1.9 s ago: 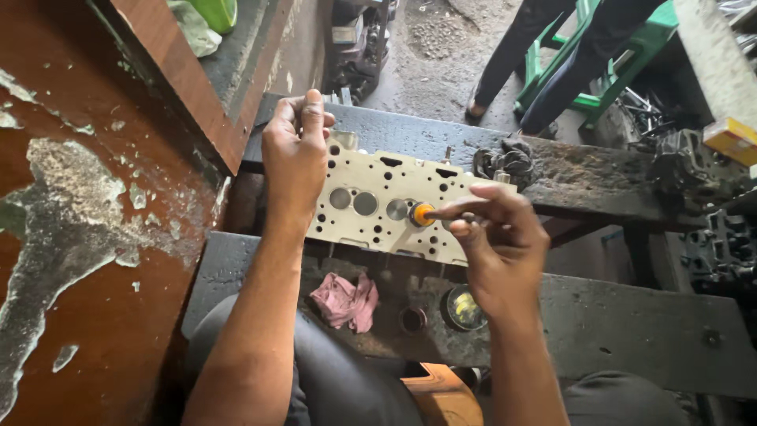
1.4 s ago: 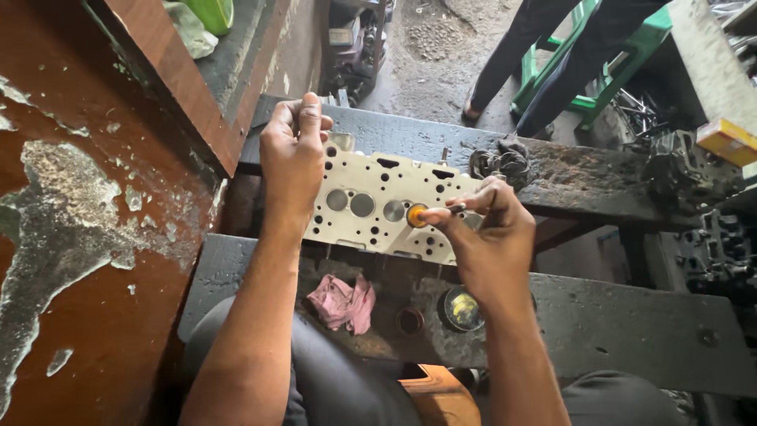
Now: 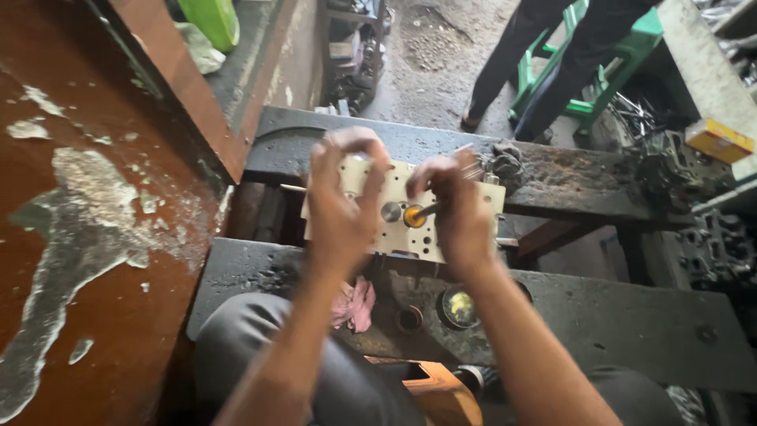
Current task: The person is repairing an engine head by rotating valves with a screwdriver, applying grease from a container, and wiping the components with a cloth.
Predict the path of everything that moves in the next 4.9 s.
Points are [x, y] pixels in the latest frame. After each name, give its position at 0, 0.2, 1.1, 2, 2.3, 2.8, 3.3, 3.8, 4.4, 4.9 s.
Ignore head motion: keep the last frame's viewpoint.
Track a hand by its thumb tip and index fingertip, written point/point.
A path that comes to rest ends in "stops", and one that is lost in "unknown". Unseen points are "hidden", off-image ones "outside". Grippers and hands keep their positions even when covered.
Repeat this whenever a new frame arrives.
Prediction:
valve lapping stick with orange suction cup: [428, 212] [446, 206] [432, 220] [444, 223] [426, 203] [415, 225] [444, 220] [431, 203] [421, 213] [419, 211]
left hand: [381, 163]/[372, 148] [471, 157]/[463, 87] [432, 116]/[449, 88] [440, 162]/[444, 117] [406, 131]/[439, 105] [415, 129]/[422, 86] [449, 186]/[430, 117] [455, 225]/[435, 155] [474, 216]/[439, 149] [407, 143]/[412, 98]
right hand: [454, 168]/[423, 187] [451, 180]/[449, 141] [433, 209]/[458, 172] [460, 204]/[451, 174] [435, 212]/[437, 179] [421, 230]/[431, 192] [459, 202]/[452, 167] [449, 144]/[500, 110] [472, 174]/[488, 133] [445, 204]/[441, 170]

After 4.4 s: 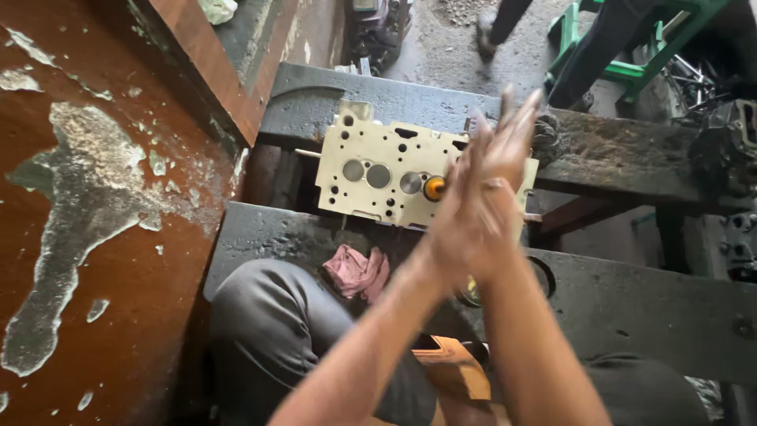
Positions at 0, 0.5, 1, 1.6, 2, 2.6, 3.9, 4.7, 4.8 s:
left hand: [503, 190]/[470, 117] [435, 109]/[442, 61] [388, 157]/[356, 112] [341, 97]/[320, 106] [347, 103]/[322, 109] [349, 113]/[327, 121] stops
right hand: [501, 147]/[522, 103] [470, 178]/[467, 143] [524, 119]/[500, 100] [486, 190]/[475, 187] [479, 191]/[495, 178] [458, 183]/[459, 175] [469, 186]/[470, 173] [437, 190]/[475, 187] [438, 174]/[474, 177]

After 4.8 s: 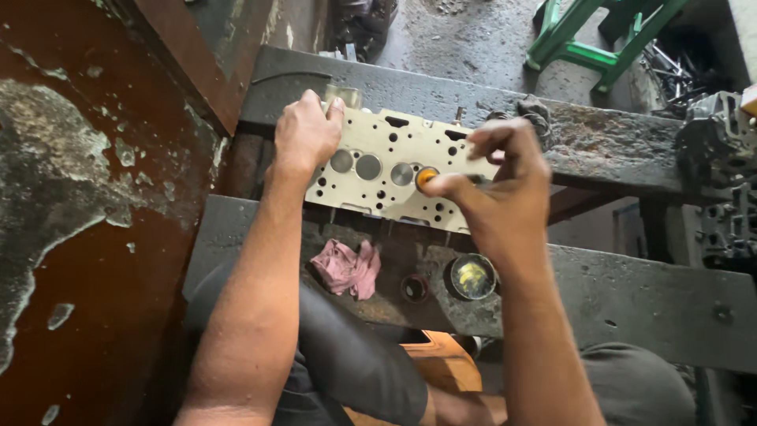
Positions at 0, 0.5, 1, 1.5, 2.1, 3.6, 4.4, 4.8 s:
valve lapping stick with orange suction cup: [447, 180] [440, 181] [458, 183] [452, 170] [447, 175] [472, 176] [447, 176] [448, 174]
left hand: [341, 102]/[319, 110] [394, 115]/[358, 78] [560, 258]/[498, 146] [538, 228]/[482, 131] [445, 50]/[459, 2] [488, 188]/[491, 160] [487, 170]/[477, 157] [483, 179]/[462, 162]
right hand: [438, 165]/[475, 168] [500, 144]/[472, 192] [551, 90]/[540, 54] [556, 81]/[546, 42] [471, 161]/[460, 128] [509, 298]/[502, 259] [473, 324]/[462, 274] [479, 311]/[475, 268]

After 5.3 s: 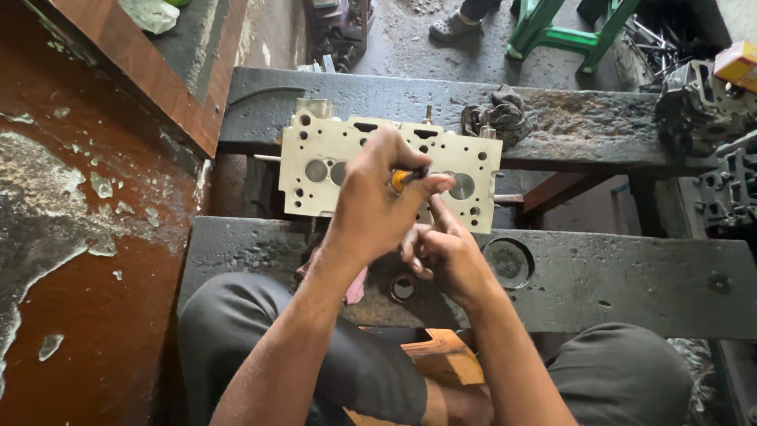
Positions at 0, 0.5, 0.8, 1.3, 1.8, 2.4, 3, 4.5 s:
valve lapping stick with orange suction cup: [409, 176] [416, 169] [414, 170] [417, 163] [424, 161] [414, 173] stops
left hand: [434, 180]/[415, 166] [425, 167]/[429, 158] [433, 174]/[425, 161] [428, 168]/[428, 156] [426, 162]/[440, 151] [446, 171]/[426, 158] [446, 175]/[422, 162] [443, 178]/[418, 156]
right hand: [425, 241]/[420, 184] [440, 242]/[425, 176] [432, 236]/[421, 176] [417, 239]/[427, 183] [413, 239]/[426, 186] [417, 237]/[432, 191] [419, 240]/[423, 192] [434, 208]/[426, 196]

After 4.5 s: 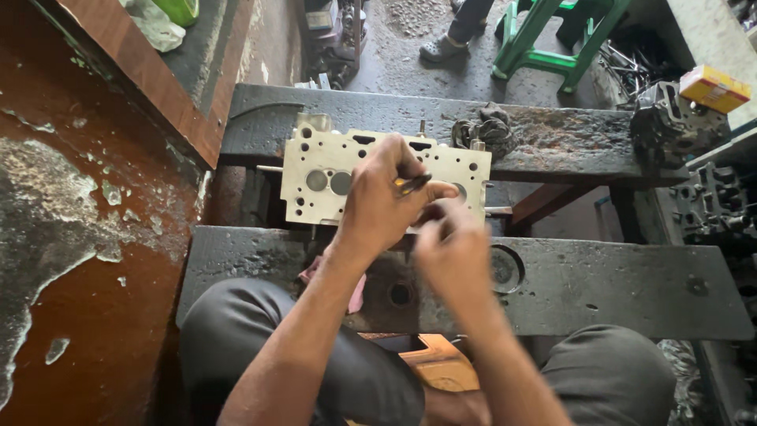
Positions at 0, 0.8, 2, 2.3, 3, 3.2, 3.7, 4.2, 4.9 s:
valve lapping stick with orange suction cup: [410, 185] hidden [423, 202] [446, 171] [432, 182] [420, 204] [410, 191] [402, 188] [408, 190]
left hand: [441, 190]/[417, 169] [423, 100]/[434, 42] [405, 95]/[423, 55] [414, 112]/[428, 83] [502, 247]/[442, 174] [410, 109]/[418, 61] [452, 164]/[429, 99] [306, 70]/[290, 68] [314, 141]/[279, 162]
right hand: [432, 219]/[425, 207] [441, 161]/[446, 120] [447, 171]/[447, 134] [474, 144]/[464, 107] [475, 112]/[470, 76] [437, 198]/[427, 159] [468, 157]/[469, 121] [429, 196]/[422, 177] [407, 197]/[423, 180]

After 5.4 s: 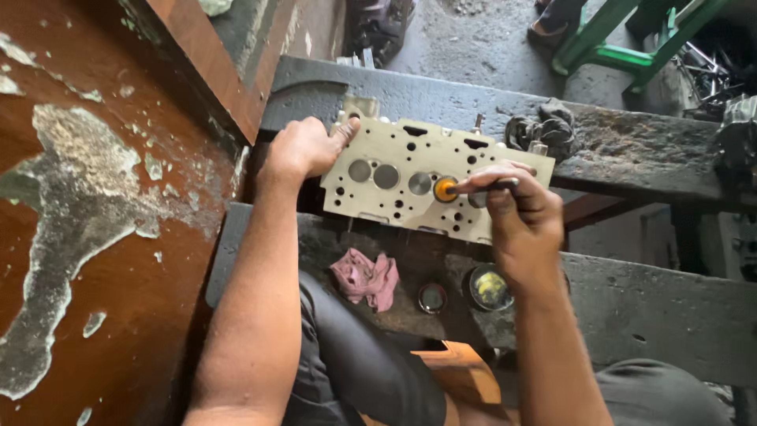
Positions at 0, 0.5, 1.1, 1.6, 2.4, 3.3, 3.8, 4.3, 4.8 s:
valve lapping stick with orange suction cup: [471, 187] [472, 186] [461, 186] [468, 182] [453, 186] [476, 185] [466, 181] [465, 177] [467, 171]
left hand: [360, 124]/[320, 142] [355, 121]/[315, 140] [358, 122]/[318, 142] [355, 122]/[317, 140] [453, 172]/[456, 134] [496, 190]/[483, 179] [503, 186]/[482, 171] [501, 182]/[481, 163] [493, 179]/[473, 162]
right hand: [478, 188]/[470, 179] [472, 189]/[461, 183] [482, 189]/[479, 177] [470, 192]/[481, 187] [457, 192]/[478, 173] [488, 334]/[484, 278] [494, 325]/[488, 279] [462, 241]/[471, 189] [470, 239]/[476, 181]

